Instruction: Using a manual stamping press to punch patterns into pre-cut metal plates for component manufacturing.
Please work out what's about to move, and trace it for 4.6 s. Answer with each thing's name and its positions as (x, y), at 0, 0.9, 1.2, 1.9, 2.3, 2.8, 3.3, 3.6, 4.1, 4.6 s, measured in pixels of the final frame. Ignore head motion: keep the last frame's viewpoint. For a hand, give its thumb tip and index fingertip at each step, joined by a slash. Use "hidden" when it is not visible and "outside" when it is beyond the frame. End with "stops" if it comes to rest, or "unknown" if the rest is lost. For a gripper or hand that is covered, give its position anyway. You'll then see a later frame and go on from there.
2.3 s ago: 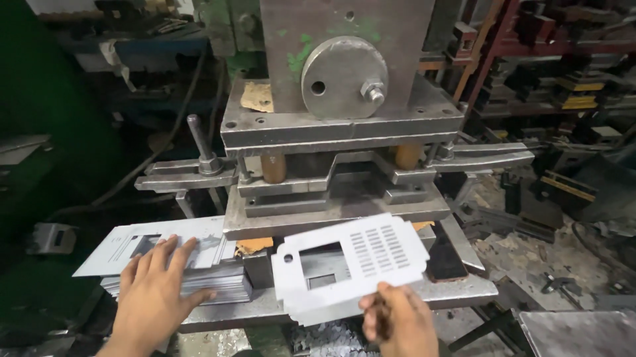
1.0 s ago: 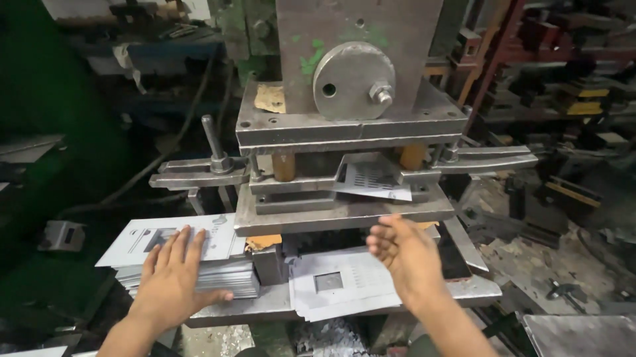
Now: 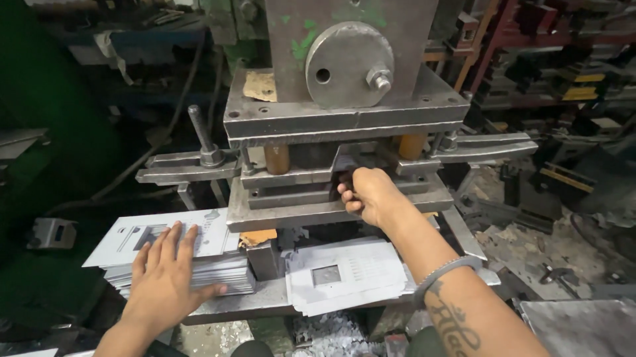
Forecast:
white slotted metal plate: (348, 165) (341, 183) (339, 190) (342, 273) stops
white slotted metal plate: (164, 237) (164, 237) (164, 237) (120, 206) (131, 269) (309, 265) (358, 169) (353, 163) (346, 165) (346, 165)
left hand: (226, 289)/(192, 224) (225, 282)/(191, 223) (221, 282)/(190, 224) (139, 246)/(116, 218) (157, 297)/(177, 249) (260, 314)/(243, 248) (217, 290)/(182, 226) (220, 291)/(183, 226) (219, 292)/(184, 227) (211, 280)/(185, 231)
right hand: (355, 183)/(345, 181) (358, 179)/(345, 175) (366, 195)/(361, 199) (356, 315)/(349, 327) (339, 326)/(330, 336) (365, 278)/(354, 278) (373, 212)/(361, 215) (356, 177)/(344, 179) (351, 182)/(342, 177) (351, 183)/(342, 180)

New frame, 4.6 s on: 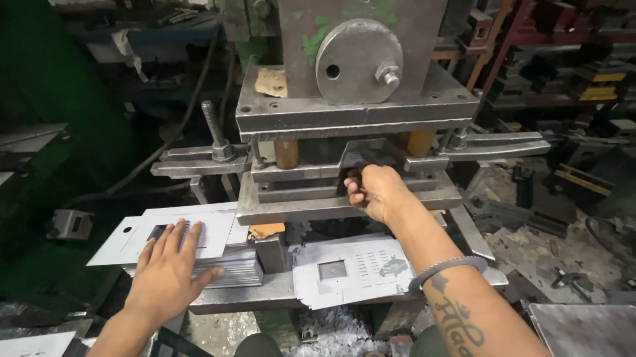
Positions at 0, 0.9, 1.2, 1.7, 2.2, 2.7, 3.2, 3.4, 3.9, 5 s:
white slotted metal plate: (356, 159) (355, 194) (356, 265) (351, 266) (351, 266) (351, 266) (351, 266) (351, 266) (351, 266) hidden
white slotted metal plate: (164, 235) (164, 235) (161, 240) (231, 260) (340, 195) (358, 160) (357, 157) (354, 155) (355, 155) (355, 266)
left hand: (221, 270)/(197, 221) (219, 268)/(195, 218) (190, 267)/(189, 227) (257, 284)/(277, 245) (239, 267)/(202, 197) (227, 274)/(196, 214) stops
right hand: (361, 177)/(351, 174) (386, 210)/(378, 216) (390, 289)/(381, 294) (309, 321)/(309, 294) (406, 200)/(393, 207) (353, 174)/(344, 183) (365, 173)/(358, 168) (365, 176)/(355, 173) (364, 175)/(353, 172) unknown

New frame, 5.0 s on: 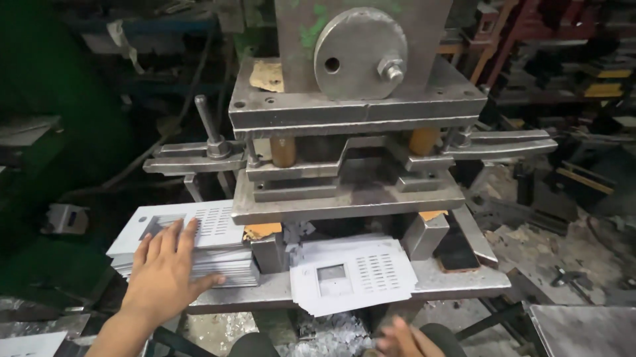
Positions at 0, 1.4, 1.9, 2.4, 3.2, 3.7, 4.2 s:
white slotted metal plate: (181, 226) (181, 226) (191, 220) (206, 292) (370, 168) (367, 165) (367, 163)
left hand: (223, 277)/(191, 216) (231, 267)/(203, 205) (174, 253)/(201, 209) outside/(193, 314) (236, 305)/(194, 222) stops

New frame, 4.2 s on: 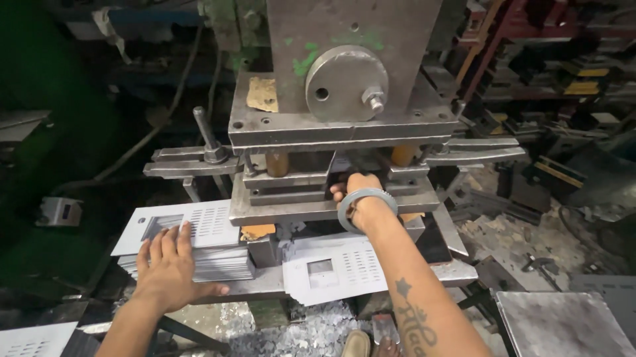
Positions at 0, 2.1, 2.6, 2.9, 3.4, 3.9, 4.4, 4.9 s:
white slotted metal plate: (346, 164) (342, 274) stops
white slotted metal plate: (181, 226) (184, 230) (164, 235) (215, 232) (350, 223) (346, 168) (348, 167) (344, 199)
left hand: (228, 294)/(181, 223) (158, 251)/(117, 235) (104, 265)/(114, 276) unknown
right hand: (351, 184)/(341, 187) (358, 338)/(357, 335) (358, 340)/(358, 338) (356, 335)/(356, 333) (355, 251)/(343, 254) (350, 183)/(341, 181) stops

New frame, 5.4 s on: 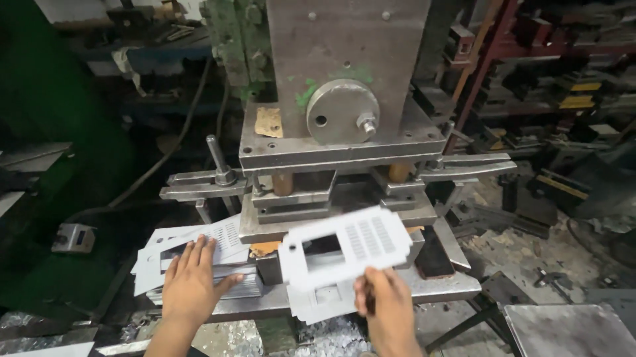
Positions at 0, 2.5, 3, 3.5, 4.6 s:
white slotted metal plate: (344, 247) (344, 282) stops
white slotted metal plate: (191, 254) (180, 263) (164, 259) (275, 263) (365, 190)
white slotted metal plate: hidden (199, 227) (194, 242) stops
left hand: (242, 277)/(208, 239) (218, 226)/(189, 227) (192, 231)/(165, 236) (240, 210)/(258, 236) (255, 293)/(219, 240)

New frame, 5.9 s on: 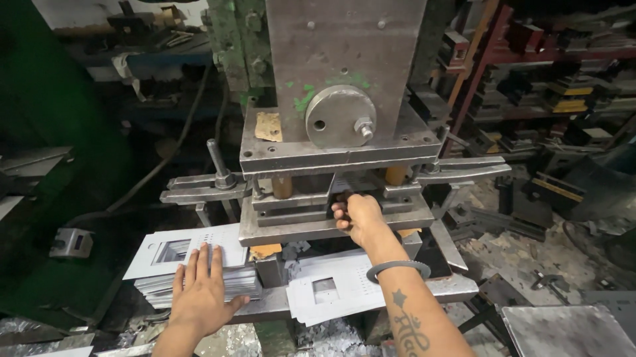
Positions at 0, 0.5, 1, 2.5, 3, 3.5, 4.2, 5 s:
white slotted metal plate: (344, 185) (341, 186) hidden (352, 354) stops
left hand: (245, 300)/(212, 247) (245, 299)/(214, 247) (246, 298)/(214, 247) outside/(32, 281) outside (148, 287)/(153, 251) (53, 307)/(66, 270) (77, 256)/(90, 231)

